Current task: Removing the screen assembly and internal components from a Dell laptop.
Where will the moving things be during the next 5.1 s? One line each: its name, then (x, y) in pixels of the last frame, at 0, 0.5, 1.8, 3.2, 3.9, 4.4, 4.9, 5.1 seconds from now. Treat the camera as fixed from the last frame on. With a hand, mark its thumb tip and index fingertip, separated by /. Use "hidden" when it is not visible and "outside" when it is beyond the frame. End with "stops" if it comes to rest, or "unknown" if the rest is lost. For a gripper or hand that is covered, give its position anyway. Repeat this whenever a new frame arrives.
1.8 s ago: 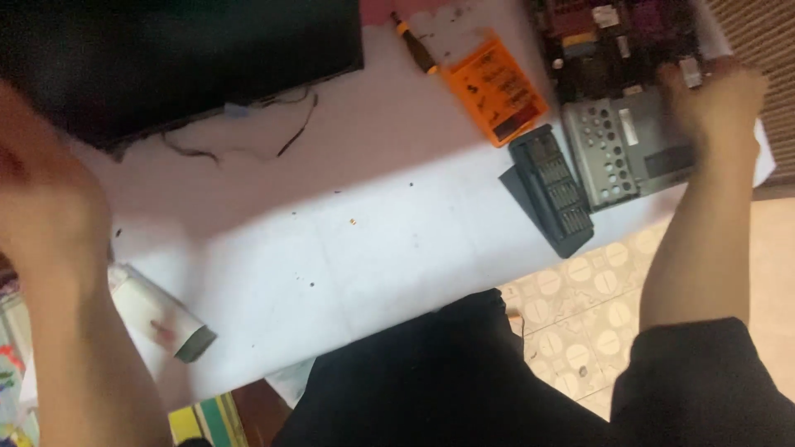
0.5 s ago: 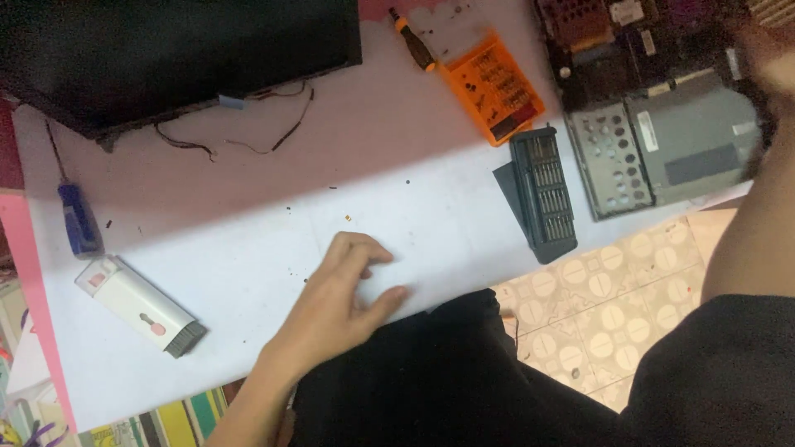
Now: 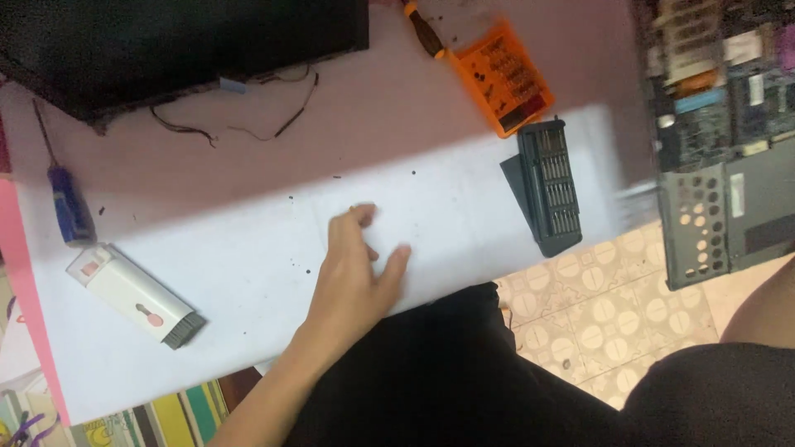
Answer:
open laptop base with exposed motherboard: (617, 121) (563, 174) (347, 212) (362, 200) stops
white cleaning brush with clear cap: (135, 294) (135, 294) (135, 294) (393, 289) (316, 182) (279, 130) (433, 65) (431, 74)
left hand: (404, 251)/(373, 214) (291, 247)/(329, 211) (267, 312)/(221, 300) (375, 336)/(352, 279) (334, 193)/(296, 161) (308, 149)/(275, 135) (447, 102)/(419, 59) (442, 109)/(422, 66)

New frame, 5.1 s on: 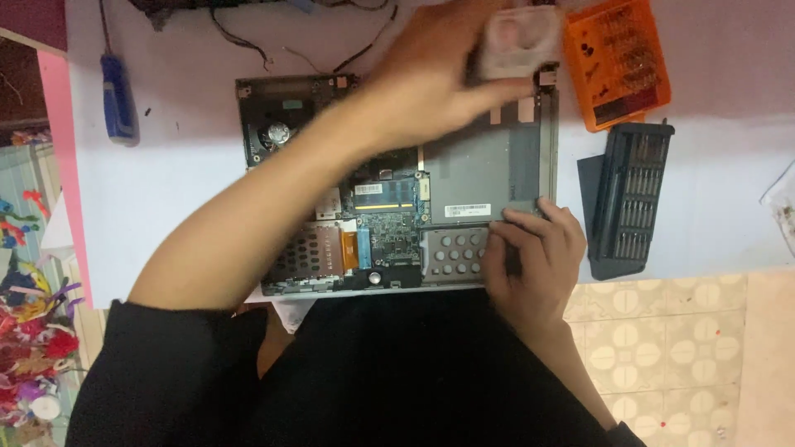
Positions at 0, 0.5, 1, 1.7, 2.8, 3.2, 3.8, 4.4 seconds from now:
white cleaning brush with clear cap: (519, 43) (233, 192) (267, 222) (259, 216) (332, 158) (336, 312) (154, 239) (171, 213)
left hand: (520, 93)/(511, 33) (243, 207)/(223, 187) (280, 224)/(248, 217) (271, 221)/(247, 214) (354, 185)/(326, 157) (339, 324)/(341, 299) (119, 209)/(126, 245) (137, 185)/(119, 199)
right hand: (498, 231)/(498, 226) (487, 222)/(487, 218) (481, 225)/(483, 222) (481, 220)/(479, 215) (486, 226)/(486, 222) (483, 224)/(484, 222) (360, 209)/(367, 168) (357, 214)/(369, 164)

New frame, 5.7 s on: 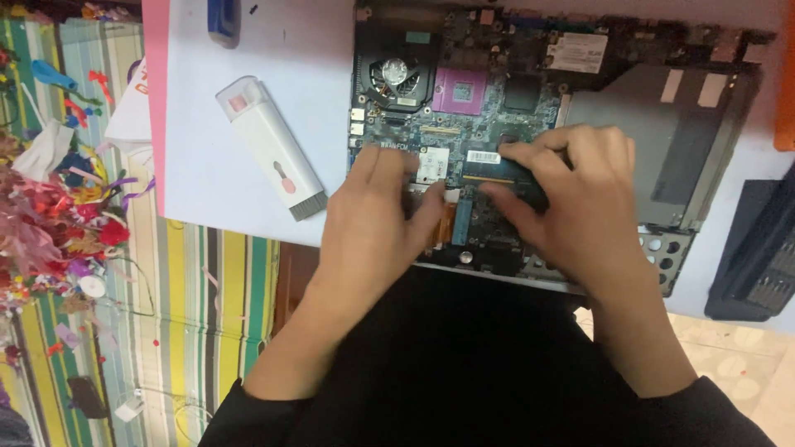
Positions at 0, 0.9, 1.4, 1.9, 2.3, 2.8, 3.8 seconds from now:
left hand: (434, 186)/(412, 176) (466, 233)/(442, 175) (394, 119)/(352, 125) outside outside outside unknown
right hand: (483, 186)/(506, 146) (488, 188)/(515, 148) (606, 129)/(639, 66) outside outside outside unknown

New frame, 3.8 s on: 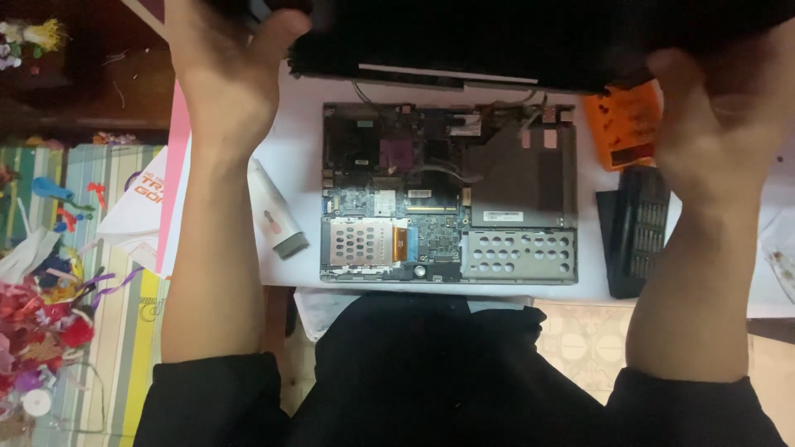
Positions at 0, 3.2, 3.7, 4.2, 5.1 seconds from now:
black Dell laptop screen assembly with cables: (478, 35) (480, 87) (474, 79) (452, 69) (448, 62)
right hand: (659, 48)/outside (623, 123)/(620, 79) (618, 85)/(619, 68) (616, 51)/(615, 51) (557, 103)/(598, 70)

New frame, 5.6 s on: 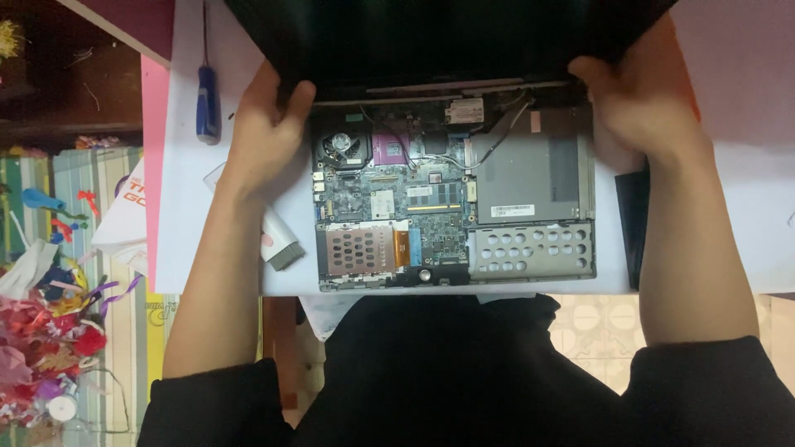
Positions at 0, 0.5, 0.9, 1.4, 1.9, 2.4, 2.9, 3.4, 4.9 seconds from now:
black Dell laptop screen assembly with cables: (441, 40) (454, 42) (468, 76) (476, 99) (481, 111) (479, 181) (475, 159) (471, 152) (479, 154)
left hand: (307, 84)/(302, 52) (311, 91)/(291, 54) (311, 129)/(296, 87) (336, 182)/(309, 111) (344, 215)/(320, 140) (342, 292)/(324, 256) (345, 260)/(316, 182) (352, 243)/(345, 221) (380, 220)/(384, 213)
right hand: (581, 61)/(604, 35) (594, 71)/(627, 6) (581, 144)/(628, 72) (580, 192)/(638, 85) (609, 173)/(645, 101) (578, 263)/(602, 208) (586, 215)/(606, 228) (591, 219)/(603, 190) (572, 232)/(571, 229)

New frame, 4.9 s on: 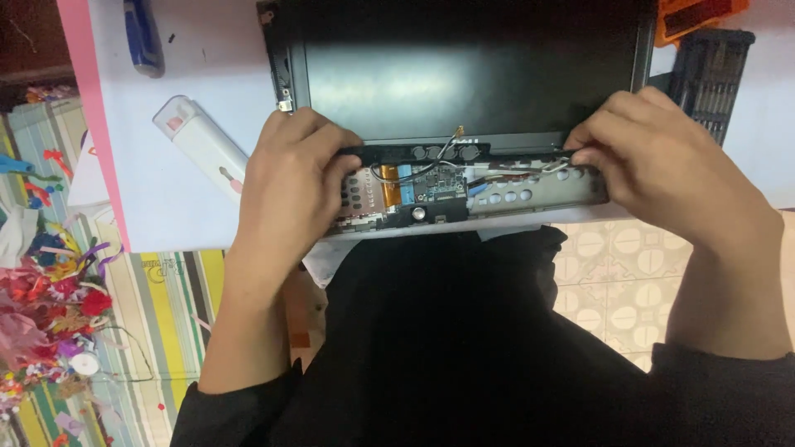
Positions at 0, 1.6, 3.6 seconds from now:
black Dell laptop screen assembly with cables: (466, 60) (477, 41) (435, 77)
left hand: (352, 153)/(356, 144) (402, 150)/(368, 168) (312, 180)/(301, 142)
right hand: (579, 152)/(578, 149) (625, 150)/(655, 161) unknown

